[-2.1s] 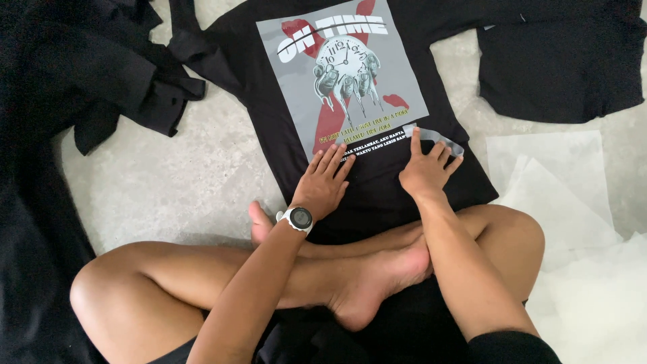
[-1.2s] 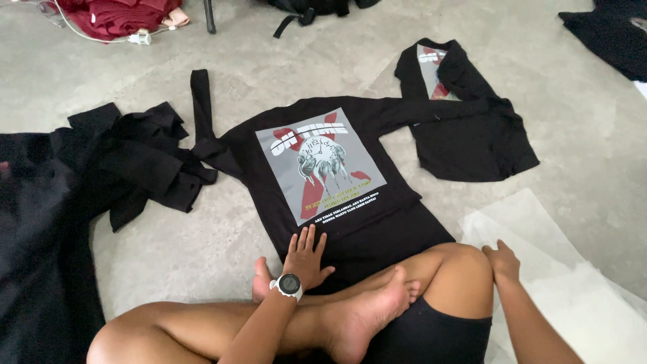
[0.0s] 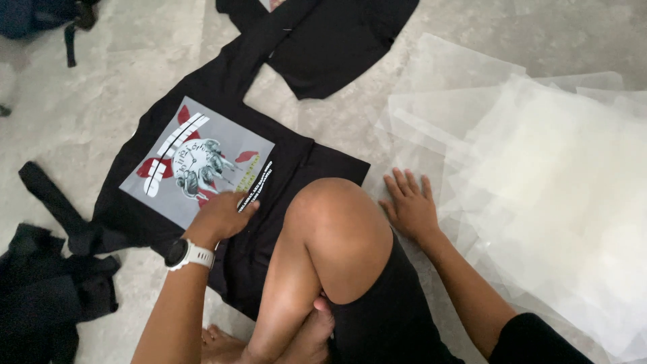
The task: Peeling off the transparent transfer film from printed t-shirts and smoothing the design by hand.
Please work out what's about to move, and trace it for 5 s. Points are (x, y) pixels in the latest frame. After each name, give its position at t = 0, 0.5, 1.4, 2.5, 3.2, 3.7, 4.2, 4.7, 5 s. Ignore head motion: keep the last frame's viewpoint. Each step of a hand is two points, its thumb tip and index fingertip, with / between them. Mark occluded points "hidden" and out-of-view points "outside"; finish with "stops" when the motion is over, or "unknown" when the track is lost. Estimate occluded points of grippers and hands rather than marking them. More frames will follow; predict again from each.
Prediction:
large translucent transfer film sheet: (198, 165) (198, 165) (198, 165) (198, 165) (198, 165) (198, 165) (198, 165) (198, 165) (210, 170)
pile of translucent film sheets: (541, 187) (607, 179) outside outside outside (527, 160) stops
left hand: (259, 201)/(251, 196) (472, 162)/(453, 139) (442, 280)/(445, 241) (450, 265)/(431, 213) (503, 247)/(511, 227) (265, 257)/(248, 244) (289, 285)/(271, 260) (221, 254)/(202, 239) (216, 255)/(194, 239)
right hand: (385, 203)/(388, 179) (460, 252)/(499, 231) (494, 244)/(523, 226) (482, 213)/(506, 196) (526, 195)/(540, 183) unknown

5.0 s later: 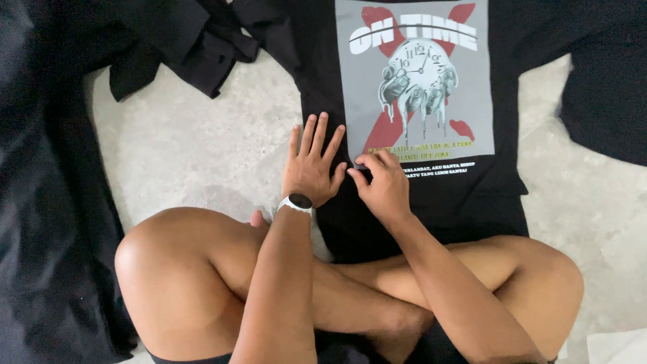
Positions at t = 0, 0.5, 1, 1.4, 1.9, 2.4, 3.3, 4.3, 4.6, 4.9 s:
large translucent transfer film sheet: (417, 79) (415, 100) (421, 109) (424, 114) (421, 141) (415, 136) (421, 82) (421, 80) stops
left hand: (344, 164)/(342, 126) (349, 169)/(348, 129) (350, 175)/(368, 154) (349, 179)/(365, 160) (362, 209)/(353, 186) (367, 190)/(356, 163) (387, 179)/(378, 140) (388, 142)/(394, 120) (393, 136)/(402, 110) (404, 119)/(413, 91)
right hand: (350, 173)/(357, 163) (364, 158)/(362, 154) (370, 158)/(370, 151) (370, 154)/(372, 148) (374, 159)/(359, 154) (393, 166)/(363, 159) (407, 169)/(387, 145) (403, 162)/(401, 128) (392, 153)/(403, 117) (394, 150)/(407, 110)

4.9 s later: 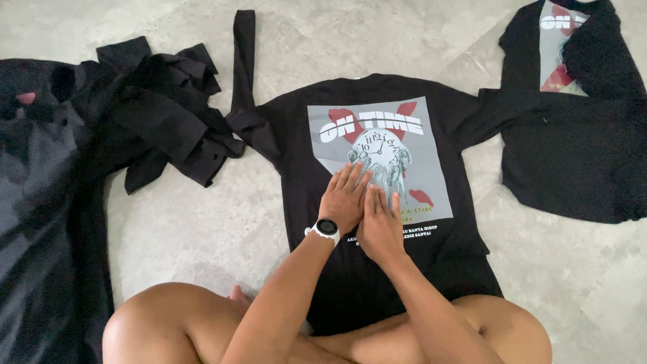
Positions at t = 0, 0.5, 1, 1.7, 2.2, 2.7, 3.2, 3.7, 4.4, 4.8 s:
large translucent transfer film sheet: (379, 159) (379, 154) (382, 157) (379, 148) (386, 141) (392, 135) (395, 137) (391, 141) (394, 140) (400, 140)
left hand: (368, 194)/(372, 171) (363, 180)/(371, 158) (349, 221)/(352, 189) (348, 211)/(351, 185) (351, 189)/(349, 158) (348, 173)/(344, 143) (345, 165)/(325, 132) (345, 166)/(321, 133) (334, 153)/(332, 122) (335, 153)/(335, 121)
right hand: (363, 220)/(370, 186) (359, 199)/(364, 174) (349, 188)/(358, 181) (351, 161)/(359, 142) (354, 148)/(358, 128) (361, 136)/(365, 117) (362, 135)/(363, 114) (331, 139)/(325, 116) (341, 132)/(338, 110) (345, 128)/(345, 107)

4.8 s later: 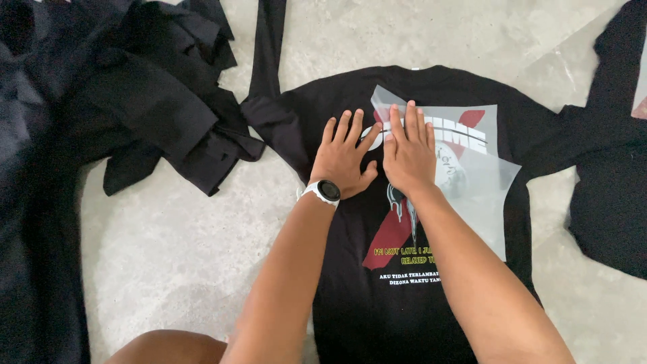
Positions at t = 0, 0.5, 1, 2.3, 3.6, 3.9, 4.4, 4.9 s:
large translucent transfer film sheet: (460, 162) (470, 159) (472, 157) (501, 188) (539, 215) (558, 225) (579, 251) (617, 325)
left hand: (375, 166)/(379, 125) (383, 168)/(379, 125) (405, 157)/(411, 126) (448, 193)/(443, 155) (467, 247)/(457, 193) (465, 255)/(457, 194) (467, 262)/(459, 211) (417, 339)/(399, 300)
right hand: (390, 135)/(394, 107) (407, 128)/(416, 105) (427, 125)/(449, 106) (463, 174)/(468, 148) (472, 217)/(493, 188) (478, 228)/(510, 200) (506, 241)/(540, 222) (560, 308)/(597, 295)

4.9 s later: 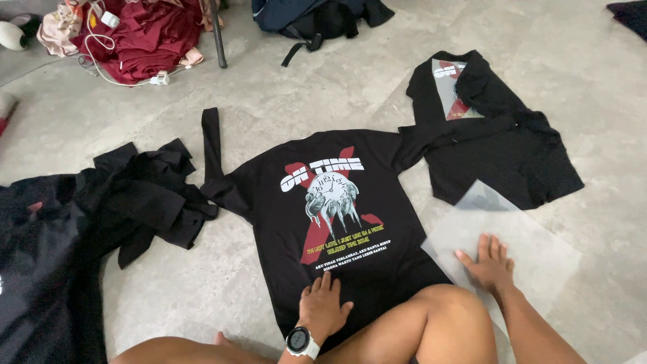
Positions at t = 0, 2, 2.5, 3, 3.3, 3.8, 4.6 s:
black long-sleeve printed t-shirt: (339, 233) (327, 281) (146, 73) outside outside outside outside
left hand: (352, 302)/(336, 282) (115, 358)/(59, 233) outside unknown
right hand: (458, 251)/(485, 235) (573, 176)/(531, 174) (338, 51)/(352, 58) outside outside outside outside

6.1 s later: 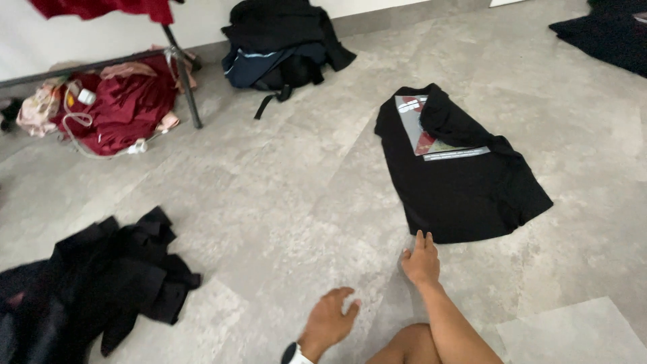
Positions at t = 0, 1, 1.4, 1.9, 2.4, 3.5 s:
black long-sleeve printed t-shirt: (460, 172) (388, 240) (344, 266) (269, 310) (241, 251) (288, 264)
left hand: (358, 301)/(353, 291) (297, 277)/(292, 272) (255, 328)/(261, 324) outside outside/(9, 178) outside/(254, 340)
right hand: (407, 250)/(422, 232) (377, 268)/(390, 250) (408, 303)/(414, 295) (462, 306)/(451, 240) (343, 136)/(351, 98) (354, 316)/(350, 292)

